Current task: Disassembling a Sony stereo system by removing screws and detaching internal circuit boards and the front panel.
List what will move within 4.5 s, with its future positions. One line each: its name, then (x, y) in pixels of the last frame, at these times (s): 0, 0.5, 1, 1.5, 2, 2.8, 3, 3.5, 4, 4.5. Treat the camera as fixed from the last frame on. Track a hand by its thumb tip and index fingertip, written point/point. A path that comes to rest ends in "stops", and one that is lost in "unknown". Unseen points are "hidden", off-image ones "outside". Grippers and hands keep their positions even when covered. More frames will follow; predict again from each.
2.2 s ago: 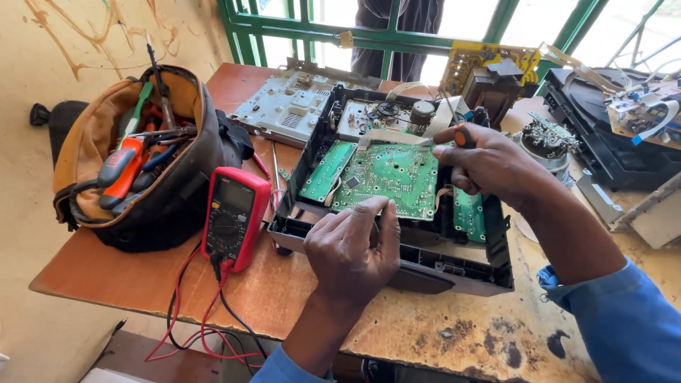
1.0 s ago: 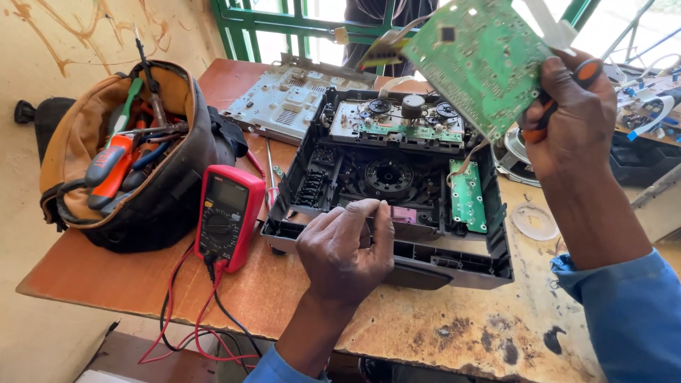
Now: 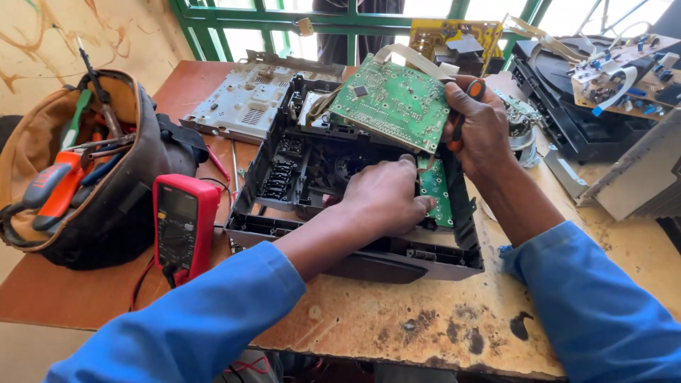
large green circuit board with ribbon cable: (392, 102) (398, 99) (398, 90) (394, 90) (399, 99) (392, 106) (394, 109) (393, 115) (390, 115) (399, 119)
narrow green button circuit board: (435, 193) (435, 193) (435, 193) (435, 193) (433, 191) (424, 197) (427, 196) (423, 206) stops
black plastic stereo front panel: (356, 181) (356, 181) (356, 181) (356, 181) (357, 178) (340, 186) (345, 183) (345, 186) (341, 183) (339, 183)
orange and black screwdriver: (468, 103) (472, 103) (478, 97) (477, 92) (476, 103) (474, 98) (474, 98) (472, 96) (468, 101) (469, 103)
left hand: (432, 199)/(409, 174) (430, 175)/(423, 174) (430, 161)/(422, 159) (421, 154)/(410, 163) (428, 170)/(412, 171) (410, 174)/(398, 174) (421, 166)/(406, 180) (411, 181)/(400, 189) (401, 187)/(400, 192) (409, 190)/(397, 200)
right hand: (453, 86)/(452, 83) (456, 83)/(458, 82) (460, 80)/(459, 79) (459, 74)/(454, 74) (459, 86)/(457, 85) (456, 81)/(454, 81) (455, 84)/(453, 83) (447, 87)/(446, 82) (444, 92)/(439, 87) (445, 94)/(449, 89)

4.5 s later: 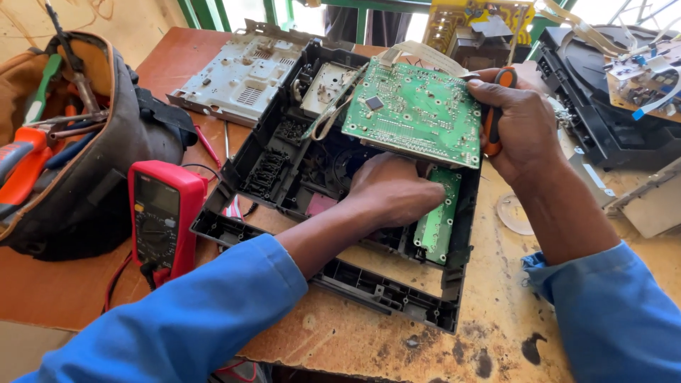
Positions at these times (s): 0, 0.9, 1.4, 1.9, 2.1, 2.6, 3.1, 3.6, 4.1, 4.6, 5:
large green circuit board with ribbon cable: (417, 111) (414, 111) (404, 95) (398, 71) (399, 73) (399, 75) (379, 77) (383, 82) (383, 85) (389, 96) (397, 104)
narrow green button circuit board: (343, 94) (319, 111) (311, 125) hidden hidden hidden (319, 123) (325, 111) stops
narrow green button circuit board: (437, 217) (436, 212) (443, 200) (463, 176) (467, 180) (466, 182) (475, 164) (455, 163) (449, 164) (454, 179) (461, 195)
black plastic stereo front panel: (346, 183) (342, 182) (346, 181) (368, 175) (365, 173) (368, 174) (372, 174) (363, 173) (362, 177) stops
orange and black screwdriver: (500, 98) (500, 96) (509, 151) (474, 205) (478, 200) (478, 197) (489, 179) (483, 180) (482, 181) (574, 153) (563, 161)
left hand: (426, 196)/(411, 206) (419, 194)/(414, 201) (431, 177)/(429, 177) (435, 169)/(436, 154) (436, 167)/(436, 155) (442, 165)/(438, 156) (472, 134)/(463, 138) (455, 129)/(447, 133) (455, 133)/(446, 132) (460, 152)/(456, 144) (466, 171)/(463, 162)
right hand: (473, 85)/(478, 80) (474, 79)/(470, 82) (491, 154)/(483, 151) (449, 183)/(453, 179) (458, 173)/(459, 169) (459, 176)/(457, 169) (445, 184)/(454, 167) (441, 184)/(450, 169) (444, 187)/(449, 177) (547, 166)/(542, 156) (543, 176)/(537, 168)

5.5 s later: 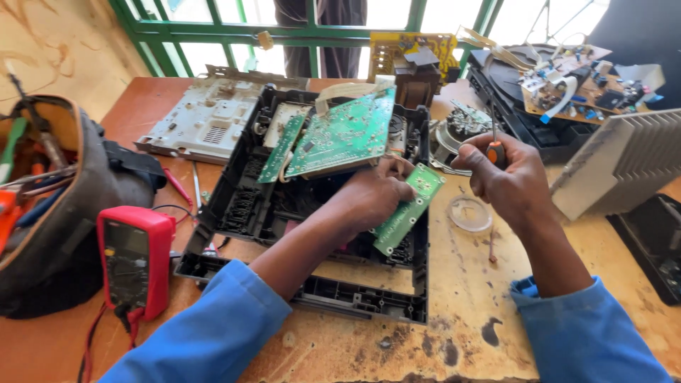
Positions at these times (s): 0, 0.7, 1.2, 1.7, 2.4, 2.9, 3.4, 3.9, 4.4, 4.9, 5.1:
large green circuit board with ribbon cable: (344, 133) (339, 135) (447, 42) (498, 35) (425, 165) (394, 183) (379, 201) (381, 200) (378, 205) (364, 168) (353, 154)
narrow green button circuit board: (282, 148) (272, 147) (344, 68) (383, 79) (328, 204) (311, 225) (306, 245) (309, 255) (317, 272) (333, 244) (336, 234)
narrow green button circuit board: (409, 210) (392, 196) (458, 173) (482, 163) (464, 239) (412, 248) (403, 257) (403, 255) (408, 222) (413, 185) hidden
black plastic stereo front panel: (319, 202) (319, 202) (324, 209) (302, 185) (253, 114) (250, 123) stops
orange and black screwdriver: (495, 152) (421, 155) (483, 127) (512, 121) (482, 133) (462, 160) (448, 169) (442, 164) (428, 162) (476, 136) (432, 160)
left hand: (413, 197)/(414, 179) (410, 207)/(377, 204) (333, 318)/(331, 258) (288, 250)/(301, 232) (254, 168)/(268, 134) (262, 190)/(286, 143) (313, 170)/(311, 187) (311, 170)/(319, 185) (341, 196)/(344, 212) (329, 181)/(345, 184) (326, 179)/(342, 172)
right hand: (461, 149)/(458, 149) (384, 118)/(385, 133) (494, 59)/(486, 58) (550, 46)/(509, 30) (475, 147)/(470, 131) (440, 170)/(428, 159) (433, 178)/(427, 164) (423, 170)/(421, 162) (404, 172)/(403, 167) (441, 120)/(438, 138) (399, 162)/(408, 168)

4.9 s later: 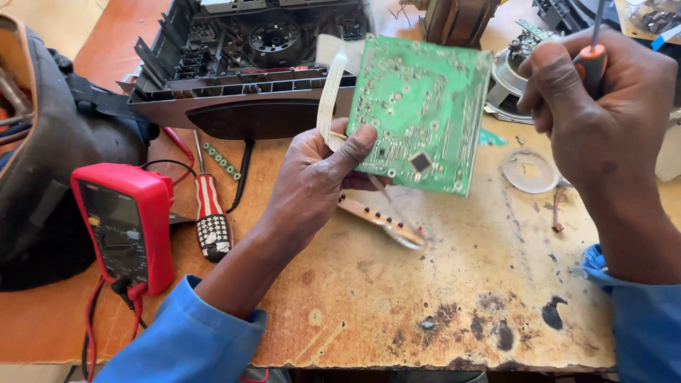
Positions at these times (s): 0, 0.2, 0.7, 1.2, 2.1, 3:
large green circuit board with ribbon cable: (418, 114) (403, 94) (441, 68) (456, 53) (434, 160) (405, 241)
narrow green button circuit board: (381, 220) (384, 207) (429, 205) (447, 215) (486, 276) (486, 276)
narrow green button circuit board: (490, 138) hidden hidden hidden (379, 113) (385, 155)
orange and black screwdriver: (591, 64) (514, 102) (528, 102) (541, 90) (491, 116) (432, 183)
left hand: (372, 132)/(389, 137) (368, 130)/(384, 120) (416, 214)/(401, 152) (419, 208)/(432, 212) (426, 317)/(439, 248) (355, 167)/(373, 128)
right hand: (536, 40)/(525, 69) (464, 106)/(473, 114) (490, 89)/(494, 87) (508, 71)/(512, 76) (469, 138)/(471, 137) (413, 202)/(395, 188)

